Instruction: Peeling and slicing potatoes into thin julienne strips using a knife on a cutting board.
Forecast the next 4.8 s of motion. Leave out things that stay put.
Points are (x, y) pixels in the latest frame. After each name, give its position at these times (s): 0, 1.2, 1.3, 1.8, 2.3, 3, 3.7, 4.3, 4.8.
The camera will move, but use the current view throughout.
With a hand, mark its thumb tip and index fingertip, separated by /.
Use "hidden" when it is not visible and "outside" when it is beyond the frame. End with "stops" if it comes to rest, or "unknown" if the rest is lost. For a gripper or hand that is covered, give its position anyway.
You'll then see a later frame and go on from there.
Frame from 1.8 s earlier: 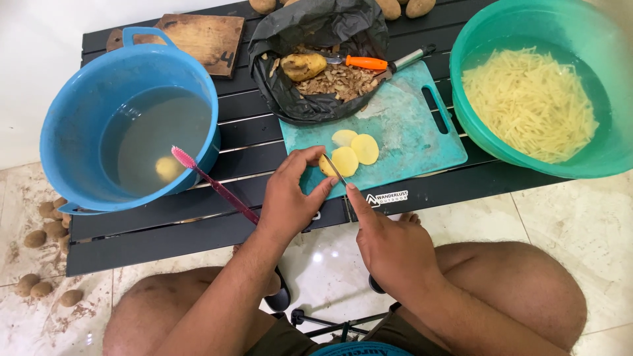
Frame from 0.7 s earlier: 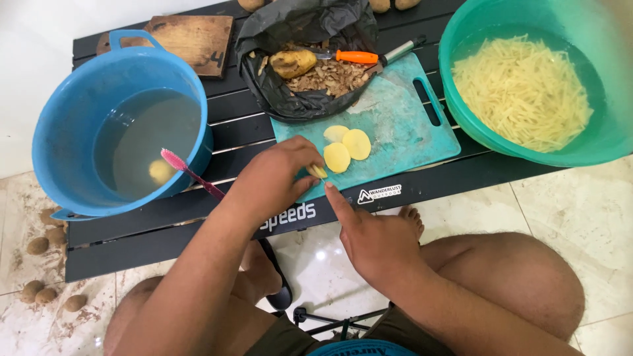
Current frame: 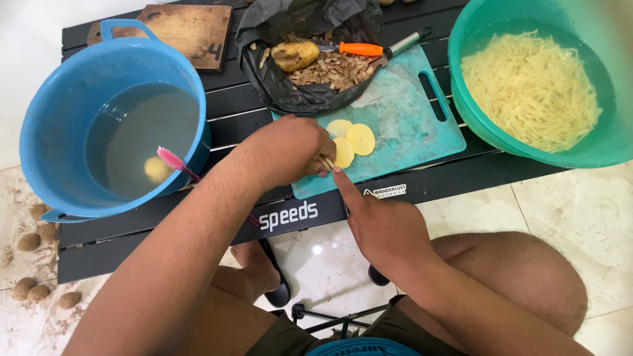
small knife with orange handle: (331, 166) (332, 176) (331, 174) (341, 183) (346, 165) (338, 179) (339, 179) (339, 182) (330, 176)
left hand: (323, 175)/(325, 163) (320, 173)/(325, 163) (321, 173)/(325, 162) (315, 171)/(320, 137) (307, 172)/(315, 149) (307, 181)/(319, 169) (307, 182)/(323, 170) (310, 182)/(319, 170) (311, 182)/(318, 173)
right hand: (357, 210)/(337, 173) (359, 219)/(340, 184) (358, 217)/(341, 183) (359, 212)/(348, 177) (371, 209)/(357, 170) (375, 215)/(348, 184) (377, 225)/(353, 185) (377, 232)/(352, 187) (371, 233)/(338, 178)

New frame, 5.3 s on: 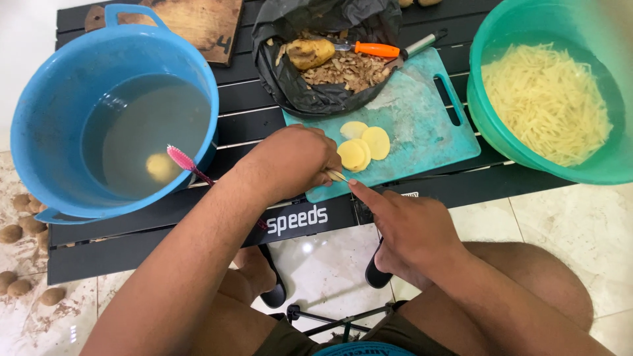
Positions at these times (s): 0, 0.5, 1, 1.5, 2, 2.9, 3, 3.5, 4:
small knife with orange handle: (345, 180) (345, 185) (347, 185) (370, 157) (363, 172) (359, 169) (357, 168) (348, 168) (345, 171)
peeled potato piece: (333, 175) (334, 179) (338, 178) (326, 166) (326, 165) (332, 169) stops
large round potato slice: (377, 142) (377, 142) (377, 142) (390, 139) stops
stack of potato slices: (353, 154) (353, 154) (353, 154) (369, 128) (370, 123) stops
left hand: (333, 184)/(326, 177) (331, 190)/(327, 178) (329, 180)/(332, 172) (316, 168)/(318, 164) (319, 176)/(319, 168) (325, 177)/(325, 172) stops
right hand: (386, 227)/(351, 179) (388, 241)/(348, 184) (373, 218)/(352, 187) (387, 184)/(371, 150) (398, 194)/(373, 172) (399, 179)/(367, 164) (398, 180)/(366, 165) (384, 178)/(355, 165) (376, 185)/(348, 169)

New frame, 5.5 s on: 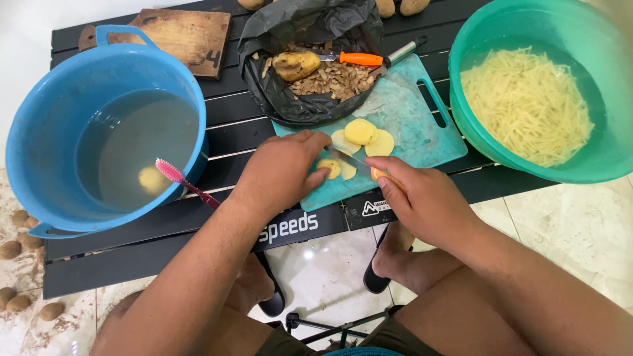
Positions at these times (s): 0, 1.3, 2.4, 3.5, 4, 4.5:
small knife with orange handle: (364, 168) (423, 142) (373, 177) (327, 181) (341, 183) (331, 179)
peeled potato piece: (327, 168) (311, 175) (301, 172) (284, 147) (307, 170) (308, 173)
turquoise cutting board: (371, 133) (354, 134) stops
thin pale potato slice: (346, 168) (346, 168) (321, 143) (321, 141) hidden hidden
small potato slice: hidden hidden hidden (306, 156) (328, 130) (328, 130)
left hand: (323, 174)/(324, 149) (305, 189)/(302, 168) (296, 180)/(292, 171) (281, 158)/(285, 146) (294, 181)/(300, 164) (309, 186)/(304, 169)
right hand: (383, 183)/(364, 162) (435, 167)/(435, 156) (392, 197)/(384, 187) (355, 216)/(336, 183) (368, 217)/(350, 183) (355, 219)/(340, 184)

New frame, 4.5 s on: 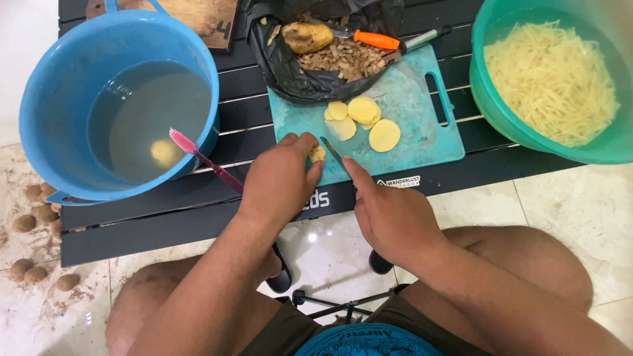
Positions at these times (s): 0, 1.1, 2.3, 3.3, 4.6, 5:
small knife with orange handle: (339, 159) (329, 158) (328, 157) (325, 153) (330, 164) (327, 165)
right hand: (363, 200)/(348, 165) (350, 212)/(335, 163) (348, 207)/(337, 161) (345, 203)/(333, 160) (355, 215)/(340, 172) (352, 216)/(336, 174)

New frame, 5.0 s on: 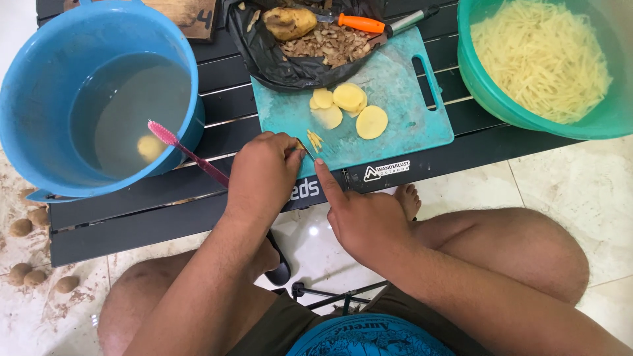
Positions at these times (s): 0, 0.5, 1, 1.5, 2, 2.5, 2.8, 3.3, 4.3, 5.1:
small knife with orange handle: (312, 157) (312, 147) (311, 159) (308, 152) (312, 156) (303, 150) (311, 155) (305, 153) (307, 157) (322, 148)
left hand: (297, 157)/(295, 148) (296, 158)/(295, 149) (295, 157)/(296, 154) (293, 156)/(293, 152) (293, 156)/(293, 151) (293, 156)/(293, 154) (290, 155)/(293, 153) (288, 154)/(291, 155) (286, 155)/(291, 160) (295, 151)/(294, 151)
right hand: (339, 207)/(322, 165) (338, 199)/(323, 156) (339, 210)/(322, 167) (335, 202)/(319, 159) (340, 208)/(321, 167) (330, 199)/(313, 157) (342, 205)/(322, 159) (332, 205)/(313, 162) (334, 208)/(316, 168) (347, 187)/(329, 146)

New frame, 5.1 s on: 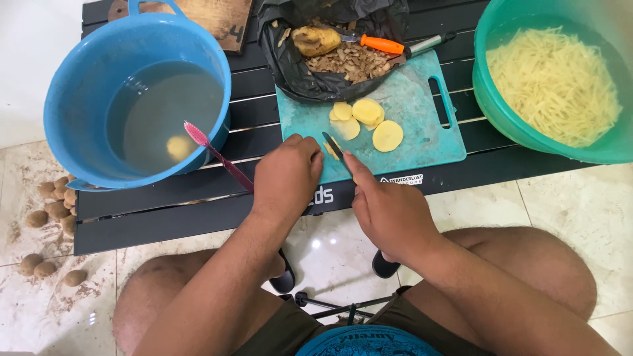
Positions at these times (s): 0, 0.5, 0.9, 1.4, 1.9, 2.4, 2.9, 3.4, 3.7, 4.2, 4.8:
small knife with orange handle: (341, 156) (363, 156) (361, 155) (363, 168) (395, 148) (410, 152) (347, 161) (339, 161) (330, 166) (322, 162) (325, 163)
small potato slice: (342, 112) (342, 112) (342, 112) (342, 112) (344, 115) (332, 106) (305, 156) (308, 150) stops
left hand: (314, 157)/(313, 157) (317, 163)/(319, 159) (324, 161)/(327, 147) (319, 158)/(328, 144) (345, 132)/(342, 114) (322, 107)/(321, 105) (293, 154)/(296, 143) (308, 164)/(301, 144) stops
right hand: (363, 194)/(348, 155) (374, 182)/(366, 151) (373, 175)/(369, 153) (378, 189)/(369, 169) (410, 163)/(400, 148) (417, 160)/(404, 150) (367, 183)/(349, 156) (365, 196)/(346, 164) (360, 209)/(340, 174) (345, 208)/(330, 170) (349, 208)/(335, 171)

